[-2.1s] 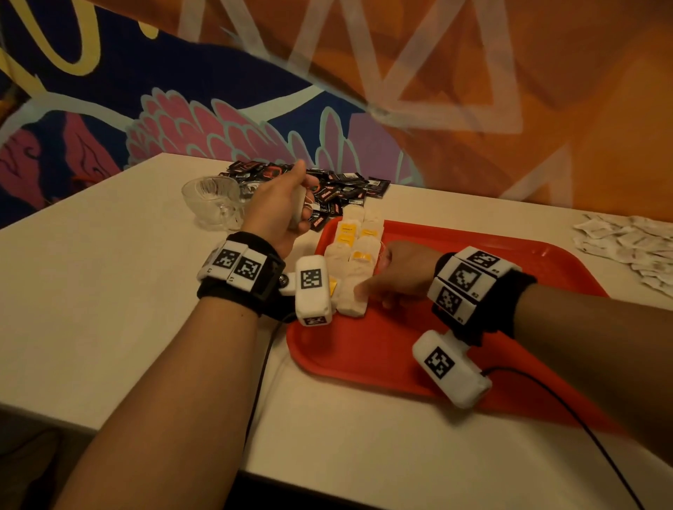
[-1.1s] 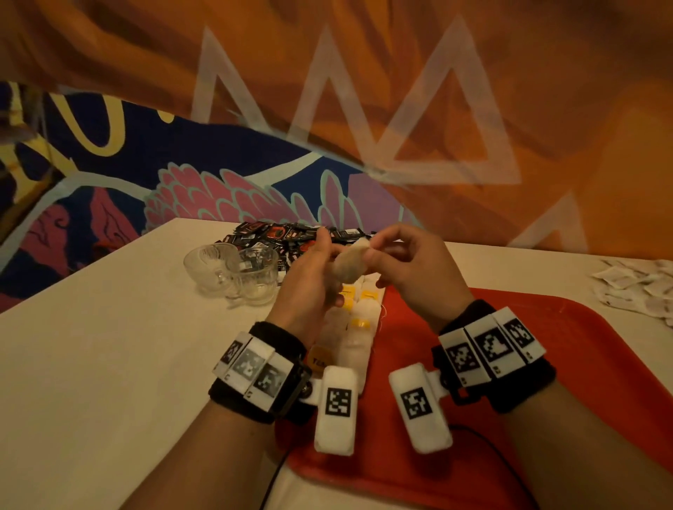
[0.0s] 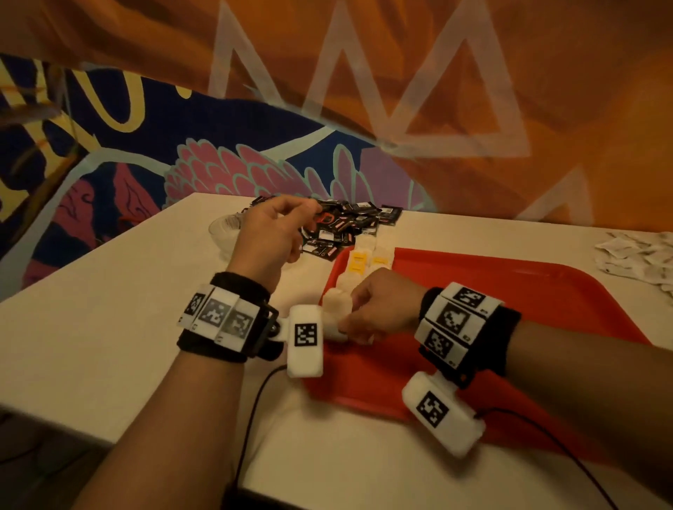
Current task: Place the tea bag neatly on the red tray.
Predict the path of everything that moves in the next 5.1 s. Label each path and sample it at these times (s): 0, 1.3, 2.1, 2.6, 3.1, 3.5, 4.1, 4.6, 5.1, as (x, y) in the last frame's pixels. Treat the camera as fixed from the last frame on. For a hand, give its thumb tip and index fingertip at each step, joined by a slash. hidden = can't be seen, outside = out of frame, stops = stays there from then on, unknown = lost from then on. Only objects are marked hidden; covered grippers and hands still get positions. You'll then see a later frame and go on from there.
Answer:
white tea bag: (336, 308) hidden hidden hidden hidden (341, 344) stops
tea bag with yellow tag: hidden (340, 216) (405, 206) (405, 194) (369, 259) (361, 332) (357, 343) (372, 344) (372, 344)
left hand: (309, 203)/(317, 208) (323, 170)/(351, 182) (394, 200)/(398, 198) (406, 195)/(399, 194) (364, 232)/(368, 233) (324, 253)/(328, 254) (324, 297)/(329, 302) (329, 312)/(344, 311) (329, 278)/(338, 280)
right hand: (337, 327)/(349, 329) (355, 220)/(364, 219) (405, 214)/(415, 207) (407, 216)/(396, 204) (373, 269)/(380, 263) (365, 342)/(375, 339) (359, 340)/(369, 324) (368, 317)/(360, 305) (393, 298)/(390, 276)

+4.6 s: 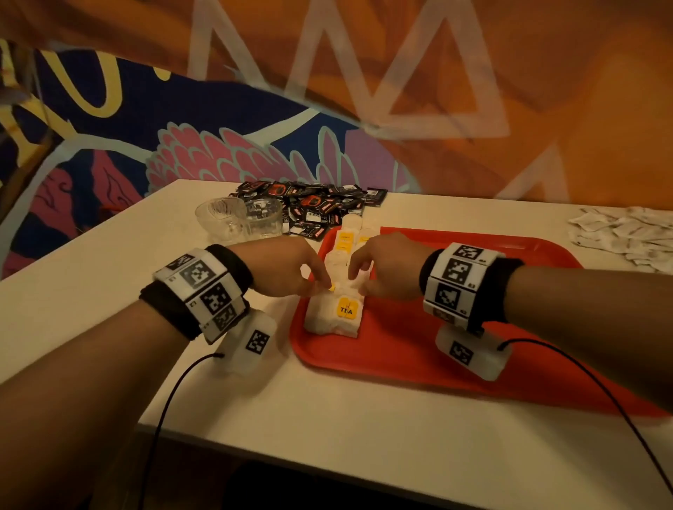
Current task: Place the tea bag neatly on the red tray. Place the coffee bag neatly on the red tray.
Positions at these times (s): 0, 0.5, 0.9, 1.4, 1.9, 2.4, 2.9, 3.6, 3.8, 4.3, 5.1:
clear glass cup: (264, 218) (264, 218) (266, 218) (268, 219) (240, 216) (200, 218) (204, 214) stops
clear glass bowl: (223, 219) (223, 219) (225, 211) (228, 200) (187, 209) (134, 226) (167, 227) stops
bunch of black coffee sachets: hidden hidden hidden hidden hidden hidden (306, 209) (324, 212) (326, 210) (304, 186) (418, 161)
left hand: (319, 286)/(333, 285) (317, 254)/(326, 256) (291, 209)/(285, 196) (225, 227)/(250, 217) (246, 226)/(226, 232) (212, 225)/(182, 217) (321, 224)/(307, 188) (325, 241)/(319, 214) (316, 227)/(323, 210) (294, 185)/(302, 180) (418, 190)/(428, 178)
right hand: (356, 289)/(347, 279) (379, 271)/(376, 252) (421, 298)/(413, 265) (426, 298)/(418, 267) (413, 290)/(405, 258) (391, 289)/(384, 260) (394, 279)/(388, 251) (402, 267)/(400, 246) (399, 265)/(397, 246) (396, 245)/(397, 234) (421, 181)/(442, 141)

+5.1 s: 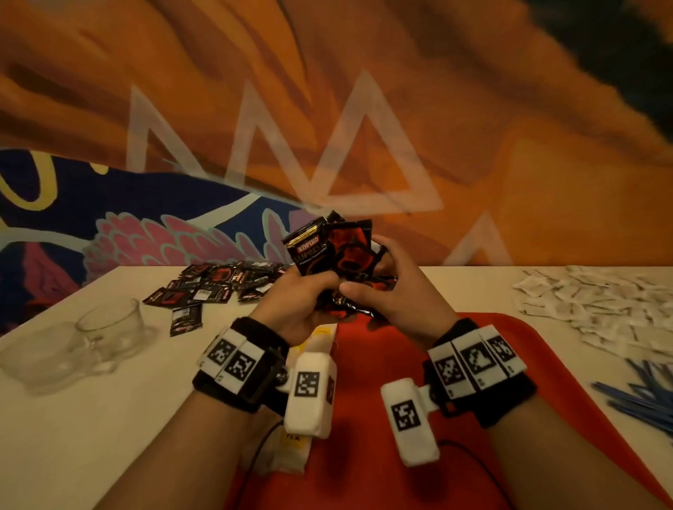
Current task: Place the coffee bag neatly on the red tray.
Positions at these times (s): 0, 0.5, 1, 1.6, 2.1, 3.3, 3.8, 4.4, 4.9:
bunch of black coffee sachets: (339, 258) (369, 261) (383, 255) (364, 266) (356, 260) (375, 240) (350, 244) (345, 256) (348, 266)
left hand: (344, 286)/(353, 272) (379, 272)/(390, 257) (374, 276)/(381, 259) (357, 266)/(366, 255) (335, 240)/(352, 243) (379, 266)/(377, 242) (358, 253)/(359, 236) (359, 258)/(371, 236) (362, 269)/(370, 240)
right hand: (341, 282)/(362, 236) (376, 248)/(373, 248) (400, 238)/(397, 247) (373, 262)/(367, 262) (373, 260)/(379, 249) (379, 245)/(377, 223) (358, 265)/(361, 253) (360, 250)/(373, 230) (382, 253)/(388, 261)

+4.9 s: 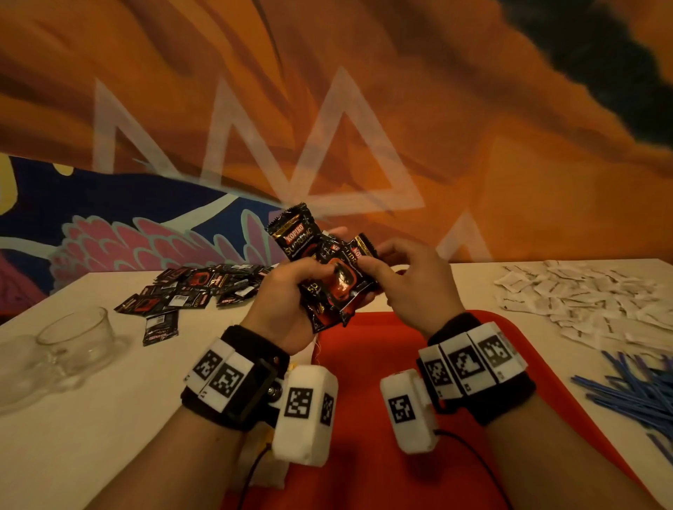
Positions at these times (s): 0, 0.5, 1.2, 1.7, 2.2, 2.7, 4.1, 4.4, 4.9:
bunch of black coffee sachets: (326, 268) (317, 269) (329, 267) (318, 265) (327, 262) (326, 263) (341, 265) (349, 268) (349, 257)
left hand: (340, 270)/(348, 240) (332, 266)/(338, 250) (333, 267)/(343, 258) (330, 261)/(328, 250) (327, 260)/(332, 250) (331, 263)/(332, 246) (337, 263)/(346, 251) (347, 276)/(347, 256) (312, 242)/(305, 246)
right hand: (360, 254)/(367, 261) (379, 248)/(380, 231) (367, 276)/(359, 240) (371, 264)/(350, 234) (381, 252)/(387, 250) (362, 258)/(350, 255) (378, 246)/(368, 247) (367, 246)/(359, 247) (376, 238)/(365, 234)

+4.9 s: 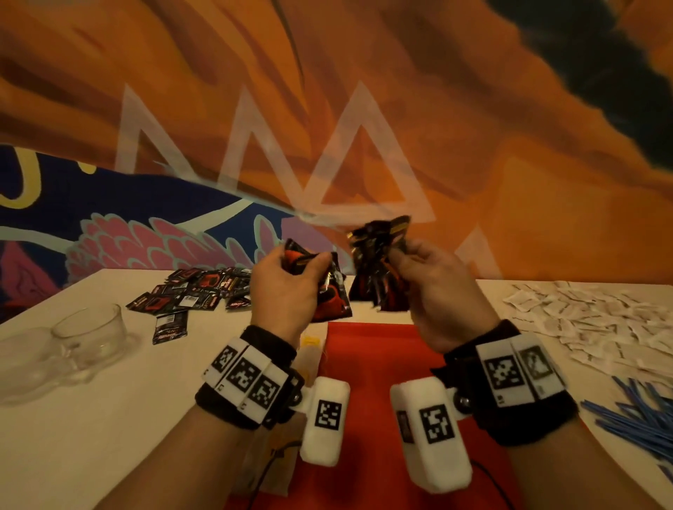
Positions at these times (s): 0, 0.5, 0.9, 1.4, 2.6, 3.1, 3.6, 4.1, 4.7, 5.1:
bunch of black coffee sachets: (363, 268) (354, 267) (361, 254) (342, 271) (363, 288) (352, 289) (328, 266) (304, 261) (264, 272) (261, 270)
black and red coffee sachet: hidden hidden hidden hidden hidden hidden hidden (348, 281) (355, 316) (340, 325)
left hand: (327, 251)/(319, 255) (313, 246)/(313, 249) (318, 258)/(314, 229) (356, 259)/(362, 252) (368, 249)/(389, 242) (375, 256)/(388, 249) (350, 262)/(348, 245) (335, 262)/(328, 228) (275, 243)/(275, 254) (274, 244)/(275, 255)
right hand: (390, 250)/(380, 246) (380, 261)/(374, 260) (395, 252)/(392, 247) (356, 265)/(366, 256) (330, 341)/(334, 231) (323, 354)/(345, 209) (348, 277)/(361, 258) (346, 300)/(348, 285) (360, 319)/(366, 324) (344, 330)/(361, 325)

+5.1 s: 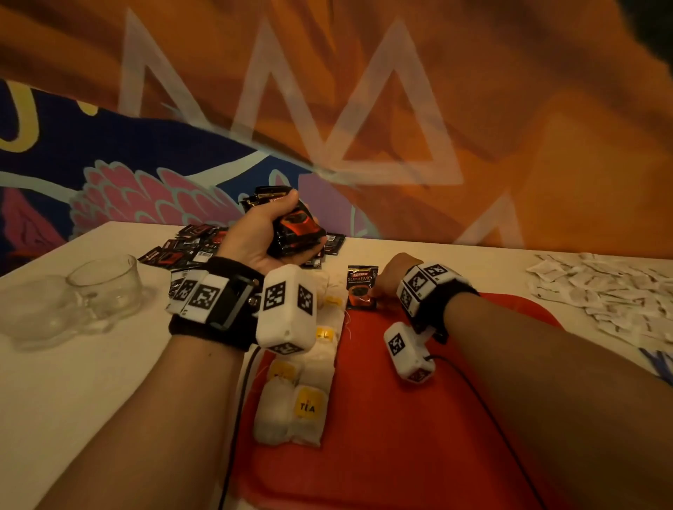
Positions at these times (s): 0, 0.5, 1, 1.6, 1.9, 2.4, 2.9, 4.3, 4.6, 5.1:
bunch of black coffee sachets: (288, 224) (293, 232) (328, 234) (312, 221) (318, 230) (303, 229) (302, 228) (304, 225) (304, 228) (279, 230)
black and red coffee sachet: hidden hidden (355, 244) (370, 229) (369, 239) (414, 291) (396, 289) (403, 290) stops
black and red coffee sachet: hidden hidden hidden hidden hidden hidden hidden (339, 240) (341, 248) (371, 297)
left hand: (304, 196)/(303, 208) (314, 212)/(310, 218) (359, 221)/(353, 221) (342, 198)/(339, 200) (346, 211)/(347, 211) (324, 210)/(322, 208) (325, 209)/(324, 208) (333, 209)/(331, 207) (331, 208)/(330, 208) (290, 202)/(297, 206)
right hand: (365, 292)/(384, 288) (365, 291)/(381, 292) (349, 256)/(356, 244) (369, 253)/(376, 243) (373, 259)/(374, 252) (420, 300)/(424, 301) (406, 300)/(411, 300) (343, 256)/(345, 246) (347, 264)/(344, 258) (378, 302)/(389, 295)

